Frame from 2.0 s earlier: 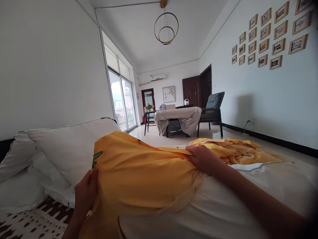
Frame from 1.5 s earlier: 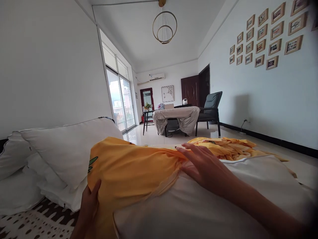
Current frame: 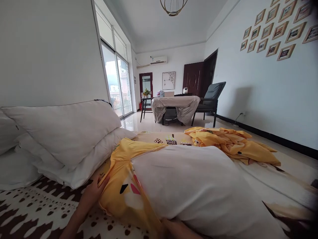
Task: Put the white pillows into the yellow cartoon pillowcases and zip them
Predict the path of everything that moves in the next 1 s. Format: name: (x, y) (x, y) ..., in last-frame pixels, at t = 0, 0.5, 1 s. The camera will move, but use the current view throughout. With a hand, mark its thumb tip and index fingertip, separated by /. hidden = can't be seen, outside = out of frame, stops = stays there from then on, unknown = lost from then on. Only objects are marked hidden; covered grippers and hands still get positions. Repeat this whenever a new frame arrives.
yellow cartoon pillowcase: (124, 186) (145, 170) (133, 180)
white pillow: (199, 189) (212, 169) (195, 179)
left hand: (109, 179)/(104, 183) (110, 153)/(109, 160) (107, 163)/(103, 171)
right hand: outside/(152, 229) (174, 165)/(180, 175) (177, 212)/(170, 208)

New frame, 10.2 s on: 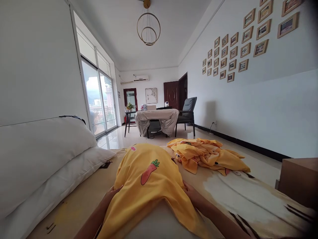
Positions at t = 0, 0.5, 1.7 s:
yellow cartoon pillowcase: (148, 181) (145, 184) (144, 158)
white pillow: (157, 224) (154, 238) (151, 202)
left hand: (124, 186)/(126, 184) outside/(118, 234) (105, 136)/(108, 137)
right hand: (177, 188)/(171, 180) (194, 228)/(179, 214) (184, 141)/(183, 143)

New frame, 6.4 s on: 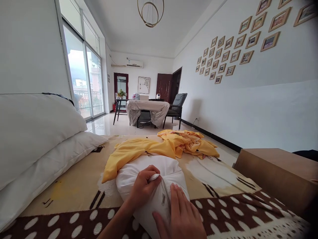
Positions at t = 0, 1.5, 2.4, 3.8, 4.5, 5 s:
yellow cartoon pillowcase: (140, 150) (140, 161) (148, 160) (140, 159) (142, 164) (138, 160)
white pillow: (154, 186) (163, 203) (156, 206) (156, 204) (160, 218) (165, 204)
left hand: (161, 175)/(155, 185) (156, 171)/(159, 177) (126, 168)/(129, 168) (138, 173)/(134, 181) (139, 180)/(137, 183) (138, 168)/(139, 170)
right hand: (158, 211)/(169, 188) (160, 172)/(169, 175) (154, 192)/(166, 191) (144, 171)/(145, 175) (144, 177)/(147, 183) (164, 157)/(175, 169)

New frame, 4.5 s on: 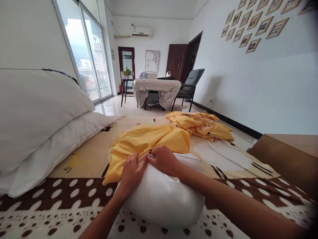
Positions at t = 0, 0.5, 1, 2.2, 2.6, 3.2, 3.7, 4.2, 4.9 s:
yellow cartoon pillowcase: (147, 143) (143, 139) (142, 137) (141, 137) (141, 132) (140, 133) (137, 136) (144, 130) (145, 128)
white pillow: (164, 193) (169, 182) (178, 169) (175, 159) (179, 154) (177, 153) (177, 151) (188, 150) (193, 150)
left hand: (144, 158)/(142, 161) (143, 147)/(144, 149) (142, 140)/(143, 141) (124, 155)/(122, 156) (141, 147)/(145, 140) (137, 143)/(136, 144) (141, 148)/(141, 151) (136, 152)/(137, 151) (144, 145)/(146, 145)
right hand: (149, 156)/(152, 161) (171, 138)/(183, 151) (149, 168)/(155, 144) (156, 148)/(155, 138) (163, 142)/(163, 131) (138, 175)/(151, 142) (138, 162)/(139, 151) (156, 147)/(158, 133) (161, 151)/(152, 148)

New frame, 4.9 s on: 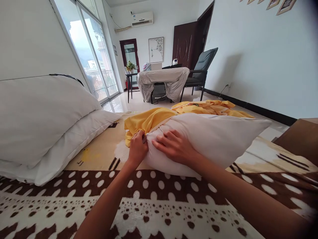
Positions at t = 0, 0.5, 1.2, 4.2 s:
yellow cartoon pillowcase: (144, 122) (147, 123) (164, 118) (121, 140)
white pillow: (196, 143) (200, 140) (215, 140) hidden
left hand: (145, 139)/(146, 139) (144, 141)/(144, 144) (161, 144)/(162, 142) (124, 171)/(125, 169)
right hand: (160, 145)/(152, 142) (157, 144)/(157, 133) (178, 134)/(184, 130) unknown

